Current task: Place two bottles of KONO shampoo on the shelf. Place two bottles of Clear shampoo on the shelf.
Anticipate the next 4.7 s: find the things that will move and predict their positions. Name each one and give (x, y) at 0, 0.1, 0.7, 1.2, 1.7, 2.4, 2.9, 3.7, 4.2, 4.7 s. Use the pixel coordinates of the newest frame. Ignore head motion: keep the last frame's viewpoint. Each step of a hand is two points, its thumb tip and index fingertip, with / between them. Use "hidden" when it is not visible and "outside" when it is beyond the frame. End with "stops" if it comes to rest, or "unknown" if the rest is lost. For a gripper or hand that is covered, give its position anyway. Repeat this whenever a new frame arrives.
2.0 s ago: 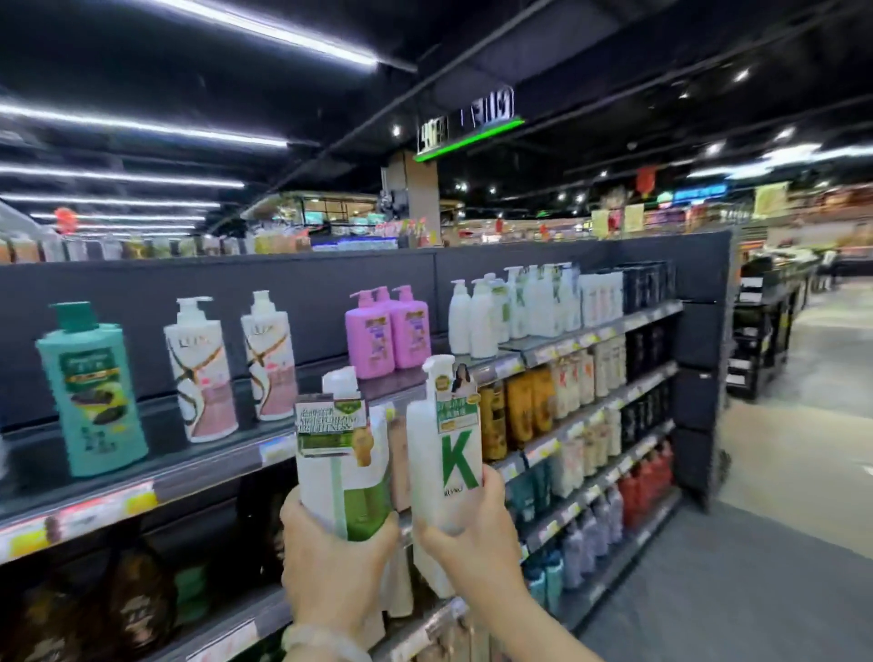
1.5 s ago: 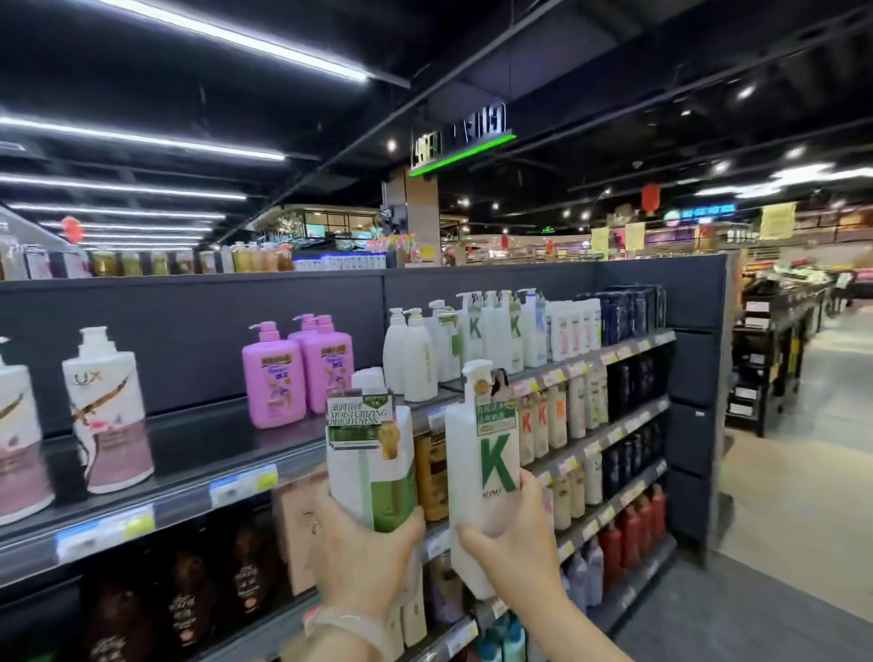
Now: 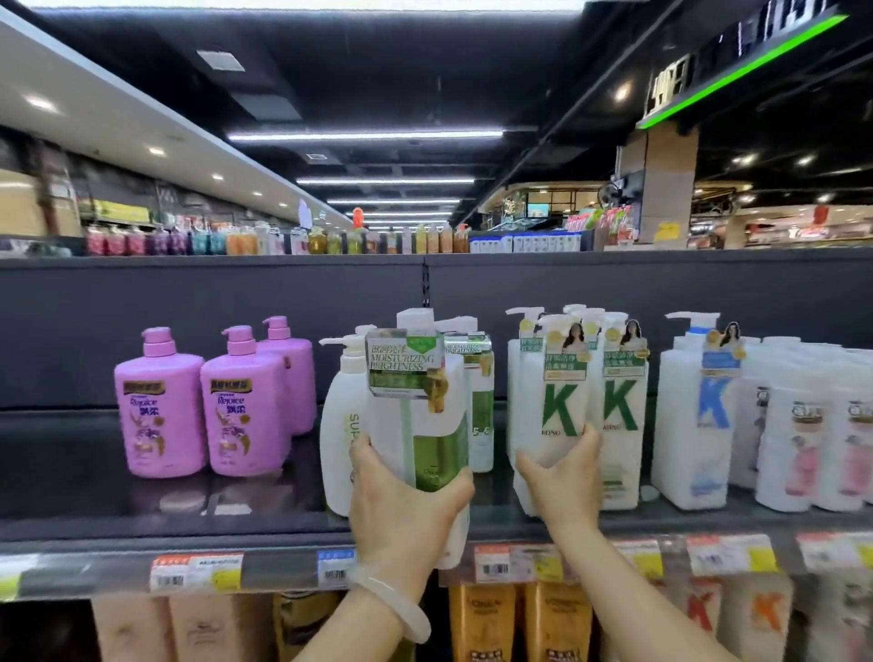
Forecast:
white square pump bottle with green panel: (417, 437) (427, 434) (460, 415) (464, 416) (467, 417) (467, 420) (456, 425) stops
left hand: (472, 471)/(391, 429) (477, 466)/(401, 429) (505, 441)/(435, 409) (512, 451)/(436, 412) (510, 473)/(439, 415) (504, 476)/(432, 413) (495, 514)/(427, 445) outside unknown
right hand: (514, 453)/(573, 415) (515, 453)/(574, 415) (517, 467)/(565, 440) (516, 465)/(561, 438) (515, 474)/(565, 439) (518, 478)/(574, 438) (497, 513)/(545, 446) outside/(139, 656) outside outside

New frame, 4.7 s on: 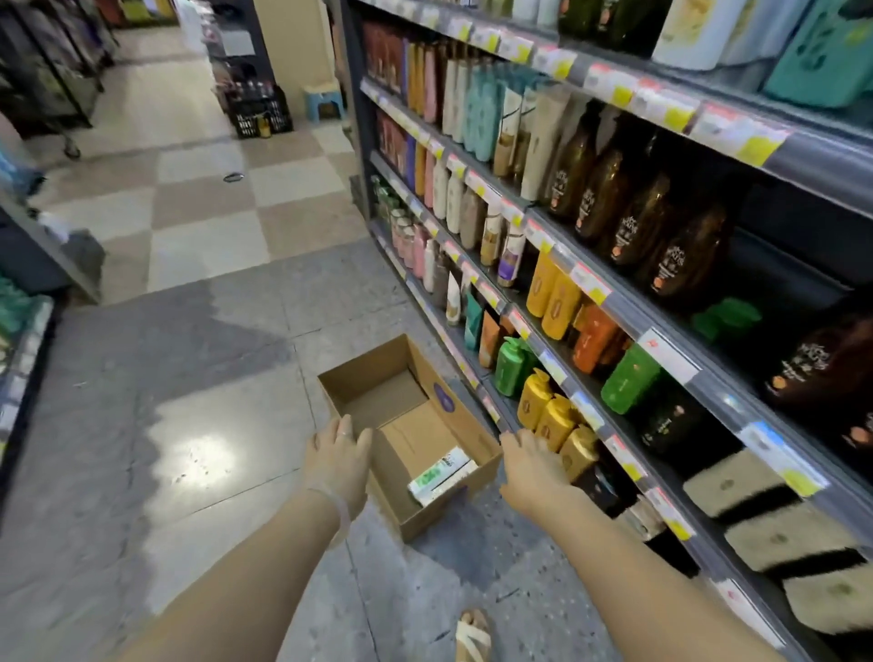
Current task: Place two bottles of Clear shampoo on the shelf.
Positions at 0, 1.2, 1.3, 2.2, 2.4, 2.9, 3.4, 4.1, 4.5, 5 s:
white and green Clear shampoo bottle: (438, 471) (438, 471) (438, 471) (426, 450) (422, 435) (444, 338) (503, 221) outside hidden hidden
white and green Clear shampoo bottle: (450, 483) (450, 483) (450, 483) (442, 478) (443, 462) (469, 372) (526, 259) hidden hidden hidden
left hand: (362, 480)/(367, 427) (406, 454)/(418, 438) (412, 473)/(422, 454) (422, 470)/(417, 454) (419, 456)/(416, 439) (445, 367)/(443, 344) (510, 259)/(522, 221) unknown
right hand: (503, 483)/(504, 438) (427, 465)/(452, 479) (431, 473)/(452, 487) (432, 473)/(449, 482) (430, 460)/(447, 464) (456, 375)/(464, 370) (517, 254)/(551, 251) unknown

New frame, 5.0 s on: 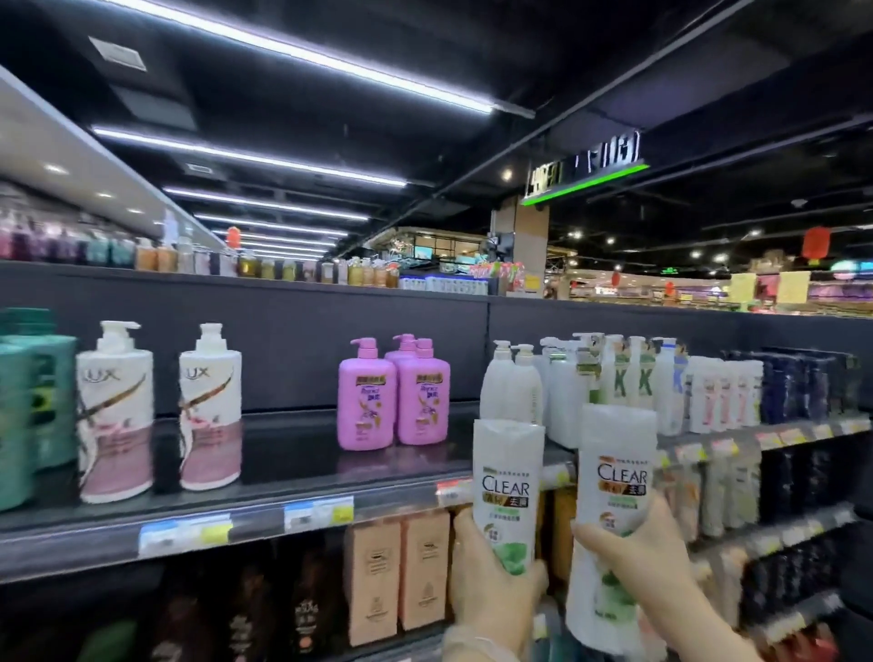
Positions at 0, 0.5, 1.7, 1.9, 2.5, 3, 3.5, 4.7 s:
white and green Clear shampoo bottle: (506, 519) (314, 417) (282, 406) stops
white and green Clear shampoo bottle: (612, 525) (393, 396) (342, 401) stops
pink Rejoice pump bottle: (423, 397) (423, 397) (423, 397) (423, 397) (423, 397) (423, 397) (423, 397) (447, 396)
left hand: (545, 562)/(492, 511) (344, 442)/(306, 413) (308, 452)/(265, 424) (303, 452)/(271, 428) (303, 454)/(270, 429) (301, 455)/(253, 425) (414, 441)/(388, 404) (409, 418)/(346, 400)
right hand: (566, 531)/(600, 496) (365, 409)/(391, 380) (323, 453)/(345, 416) (322, 451)/(344, 418) (323, 451)/(344, 419) (333, 458)/(359, 415) (422, 420)/(461, 393) (419, 421)/(475, 388)

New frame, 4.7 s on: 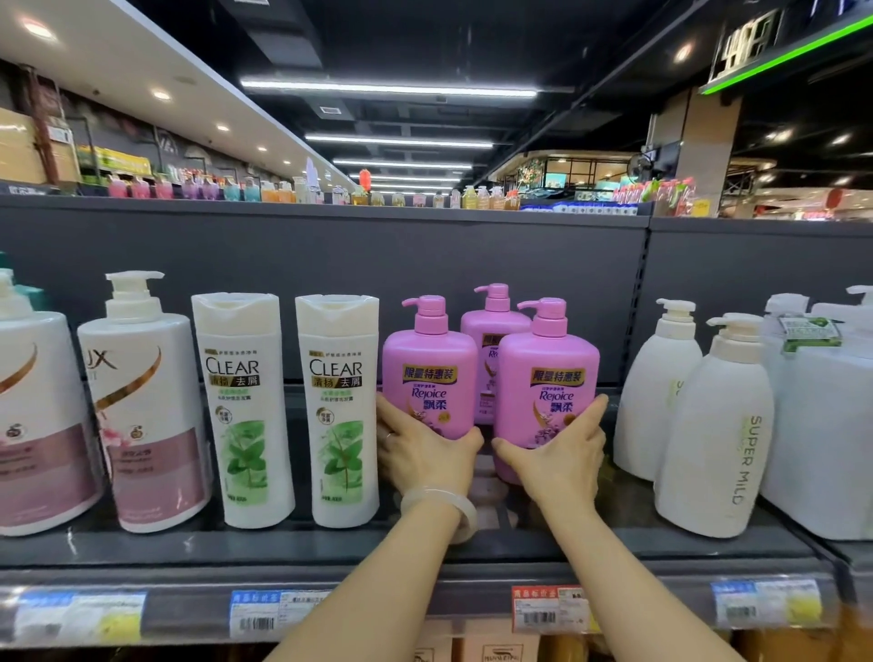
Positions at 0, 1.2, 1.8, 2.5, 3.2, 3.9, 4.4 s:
pink Rejoice pump bottle: (430, 389) (446, 404) (450, 403) (449, 408) (449, 408) (449, 413) (457, 412)
pink Rejoice pump bottle: (546, 400) (576, 413) (576, 411) (571, 422) (569, 425) (570, 416) (577, 417)
left hand: (477, 433)/(374, 394) (499, 459)/(387, 410) (504, 462)/(391, 413) (512, 463)/(390, 416) (505, 465)/(394, 407) (507, 464)/(387, 417) (510, 464)/(386, 423)
right hand: (493, 438)/(603, 389) (516, 447)/(635, 404) (517, 448)/(635, 406) (530, 453)/(649, 406) (651, 472)/(761, 427) (508, 463)/(633, 404) (514, 465)/(639, 413)

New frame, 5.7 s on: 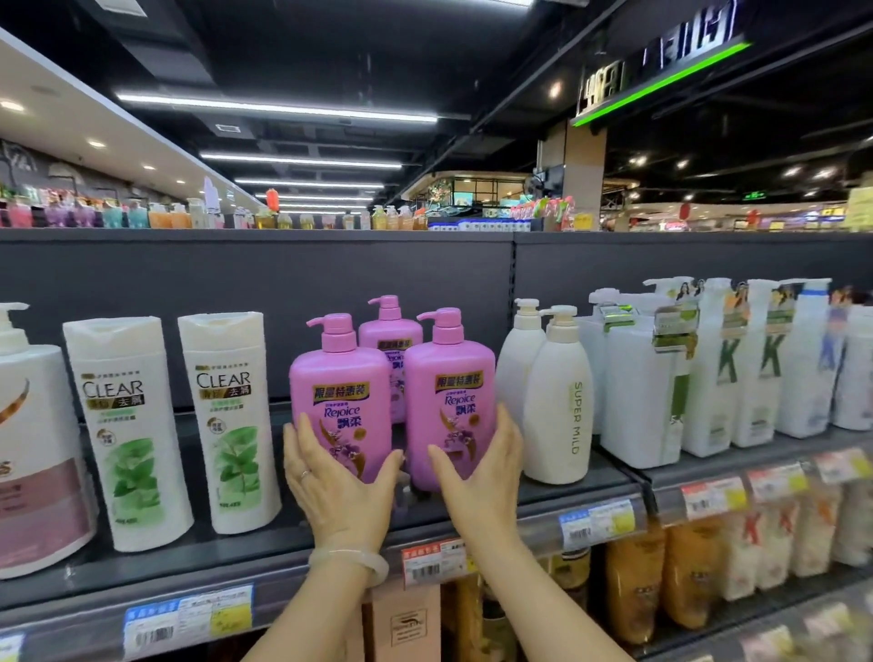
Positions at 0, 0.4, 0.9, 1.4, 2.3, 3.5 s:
white and pink LUX pump bottle: (34, 450) (34, 450) (34, 450) (34, 450) (34, 450) (15, 442)
left hand: (400, 453)/(302, 412) (426, 461)/(350, 411) (565, 477)/(501, 421) (584, 443)/(510, 408) (352, 526)/(275, 504) (92, 505)/outside
right hand: (428, 448)/(499, 397) (539, 478)/(581, 440) (622, 425)/(696, 399) (610, 431)/(668, 403) (425, 517)/(436, 455) (276, 537)/(299, 493)

